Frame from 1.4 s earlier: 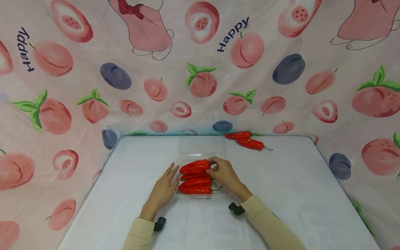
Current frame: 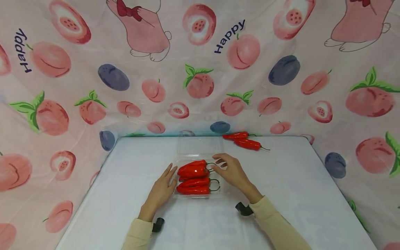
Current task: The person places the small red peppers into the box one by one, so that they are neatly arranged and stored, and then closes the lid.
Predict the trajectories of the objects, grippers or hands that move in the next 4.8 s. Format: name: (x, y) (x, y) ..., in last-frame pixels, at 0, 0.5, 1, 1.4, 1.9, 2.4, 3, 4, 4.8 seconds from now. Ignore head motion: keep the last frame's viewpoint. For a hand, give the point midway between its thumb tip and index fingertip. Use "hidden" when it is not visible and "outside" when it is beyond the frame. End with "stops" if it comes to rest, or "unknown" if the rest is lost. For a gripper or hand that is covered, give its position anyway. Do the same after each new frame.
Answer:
right hand: (213, 162) (219, 159) (226, 157) (233, 156) (240, 153) (247, 149) (253, 145) stops

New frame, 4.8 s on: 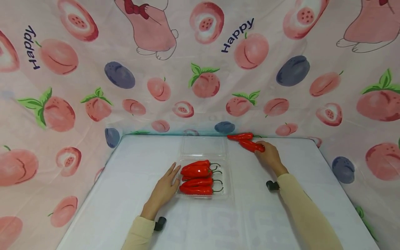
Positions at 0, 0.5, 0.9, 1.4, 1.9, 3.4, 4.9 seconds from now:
small red pepper: (252, 147) (252, 148) (253, 149) (253, 149) (251, 150) (230, 151) (216, 168)
right hand: (257, 147) (257, 149) (257, 149) (257, 150) (255, 150) (236, 153) (222, 169)

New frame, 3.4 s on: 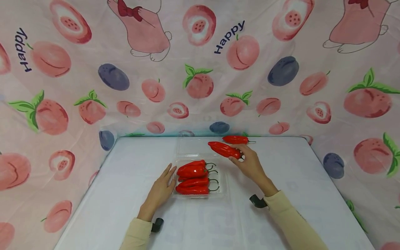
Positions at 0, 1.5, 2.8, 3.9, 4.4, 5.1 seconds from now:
small red pepper: (225, 150) (211, 167) (200, 179) (194, 178) stops
right hand: (230, 152) (217, 168) (205, 178) (200, 177) (201, 177) (205, 174)

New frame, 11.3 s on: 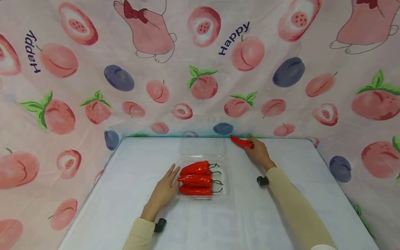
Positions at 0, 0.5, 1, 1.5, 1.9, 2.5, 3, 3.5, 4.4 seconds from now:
small red pepper: (242, 143) (243, 143) (243, 143) (241, 145) (239, 147) (239, 151) (238, 154) (237, 157) (230, 163)
right hand: (247, 144) (248, 144) (248, 145) (246, 148) (245, 150) (246, 154) (246, 157) (245, 161) (240, 164)

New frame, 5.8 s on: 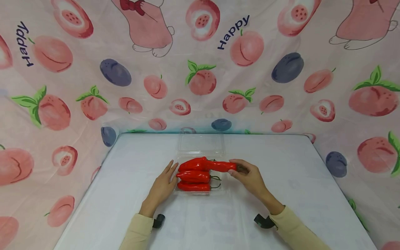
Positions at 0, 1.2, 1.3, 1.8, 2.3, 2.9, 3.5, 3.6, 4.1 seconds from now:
small red pepper: (219, 166) (205, 177) (203, 178) (200, 182) (198, 182) (195, 183) stops
right hand: (231, 166) (215, 175) (214, 176) (210, 179) (210, 180) (208, 183) (212, 177) (213, 176) (217, 168)

